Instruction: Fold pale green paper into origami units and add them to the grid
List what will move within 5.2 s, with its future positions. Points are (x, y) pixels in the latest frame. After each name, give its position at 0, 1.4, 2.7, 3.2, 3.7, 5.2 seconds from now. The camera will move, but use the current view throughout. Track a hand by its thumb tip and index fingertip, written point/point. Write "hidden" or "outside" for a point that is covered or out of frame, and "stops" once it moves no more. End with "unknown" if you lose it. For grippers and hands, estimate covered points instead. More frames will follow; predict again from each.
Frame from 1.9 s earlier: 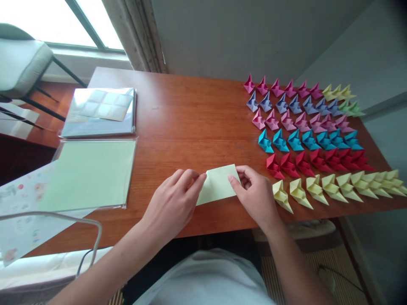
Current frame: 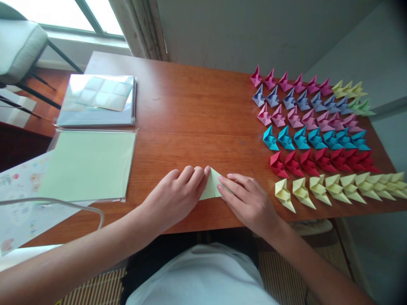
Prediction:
pale green folded paper: (212, 186) (213, 184) (216, 185) (216, 185) (217, 190) (221, 184)
left hand: (195, 185)/(209, 169) (202, 193)/(213, 182) (200, 195)/(212, 183) (197, 197)/(213, 183) (211, 205)/(216, 179) (228, 204)/(227, 162)
right hand: (226, 196)/(216, 190) (226, 196)/(215, 192) (225, 176)/(241, 180) (238, 181)/(244, 186) (235, 186)/(236, 189) (217, 187)/(221, 155)

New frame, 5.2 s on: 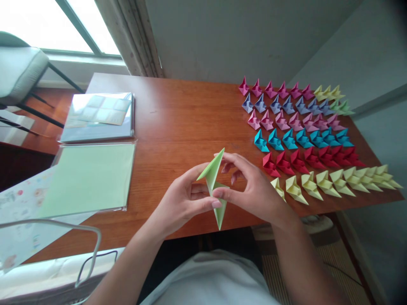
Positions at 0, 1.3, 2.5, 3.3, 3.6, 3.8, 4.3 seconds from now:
pale green folded paper: (216, 186) (218, 186) (213, 195) (213, 198) (214, 200) (214, 202) (212, 199)
left hand: (223, 203)/(220, 166) (205, 184)/(216, 168) (223, 196)/(219, 190) (217, 188)/(211, 198) (221, 194)/(213, 203) (220, 196)/(215, 203) (217, 189)/(212, 199)
right hand: (212, 189)/(214, 159) (227, 176)/(215, 169) (217, 179)/(217, 181) (226, 172)/(218, 178) (217, 176)/(214, 183) (214, 178)/(214, 185) (215, 179)/(219, 190)

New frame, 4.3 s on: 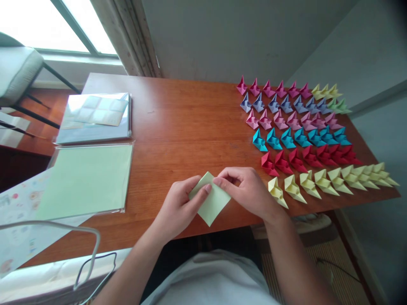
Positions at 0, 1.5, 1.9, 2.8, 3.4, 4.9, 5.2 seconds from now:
pale green folded paper: (211, 199) (210, 190) (208, 187) stops
left hand: (216, 189)/(211, 200) (196, 183)/(200, 174) (200, 192)/(210, 187) (209, 202)/(211, 189) (203, 192)/(212, 187) (208, 186)/(210, 188) (208, 185)/(210, 187)
right hand: (214, 179)/(217, 190) (208, 169)/(208, 174) (214, 169)/(211, 172) (227, 190)/(214, 178) (224, 190)/(211, 186) (224, 183)/(225, 187) (220, 183)/(217, 186)

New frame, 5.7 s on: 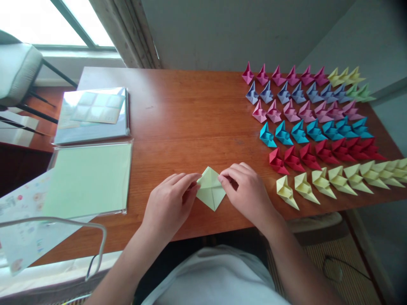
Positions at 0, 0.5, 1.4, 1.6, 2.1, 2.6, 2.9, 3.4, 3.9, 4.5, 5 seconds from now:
pale green folded paper: (211, 188) (210, 179) (211, 182) (213, 183) (211, 183) (211, 183) (211, 184) (212, 189) stops
left hand: (196, 184)/(199, 178) (209, 205)/(218, 182) (221, 207)/(218, 181) (226, 212)/(217, 182) (244, 232)/(224, 183) (246, 232)/(225, 183) (244, 229)/(224, 184) (223, 229)/(205, 188) (200, 230)/(191, 194) (221, 215)/(214, 193) (230, 222)/(221, 189)
right hand: (221, 177)/(222, 184) (220, 175)/(222, 181) (216, 169)/(219, 174) (210, 167)/(218, 169) (210, 166)/(218, 169) (222, 166)/(218, 170) (238, 198)/(225, 183) (238, 198)/(226, 182) (239, 198)/(225, 184) (236, 195)/(225, 183) (234, 196)/(224, 183)

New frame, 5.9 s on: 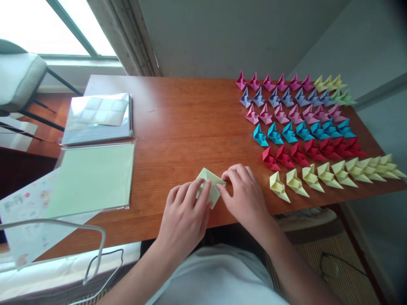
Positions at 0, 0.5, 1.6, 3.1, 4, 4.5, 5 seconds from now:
pale green folded paper: (210, 186) (210, 192) (211, 183) (209, 173) (204, 170) stops
left hand: (205, 202)/(211, 183) (208, 184)/(208, 175) (195, 184)/(206, 181) (202, 183)/(208, 170) (221, 204)/(215, 176) (221, 203)/(214, 176) (210, 196)/(213, 177)
right hand: (221, 182)/(223, 183) (220, 184)/(219, 190) (229, 181)/(219, 182) (217, 173)/(219, 178) (211, 162)/(205, 160) (212, 160)/(207, 159) (216, 173)/(210, 166)

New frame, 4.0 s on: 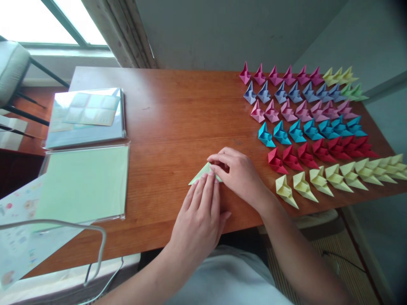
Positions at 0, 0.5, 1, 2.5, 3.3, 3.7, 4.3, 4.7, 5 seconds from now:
pale green folded paper: (206, 174) (209, 173) (208, 175) (210, 182) (211, 181) (211, 181) stops
left hand: (225, 210)/(218, 180) (225, 209)/(217, 180) (213, 203)/(217, 184) (208, 196)/(212, 188) (207, 188)/(209, 190) (204, 186)/(209, 184) (199, 179)/(206, 171) (200, 180)/(205, 168) (199, 180)/(205, 168)
right hand: (213, 165)/(207, 163) (214, 163)/(209, 162) (219, 178)/(213, 170) (223, 192)/(216, 190) (224, 188)/(221, 192) (219, 185)/(215, 190) (215, 177)/(217, 184) stops

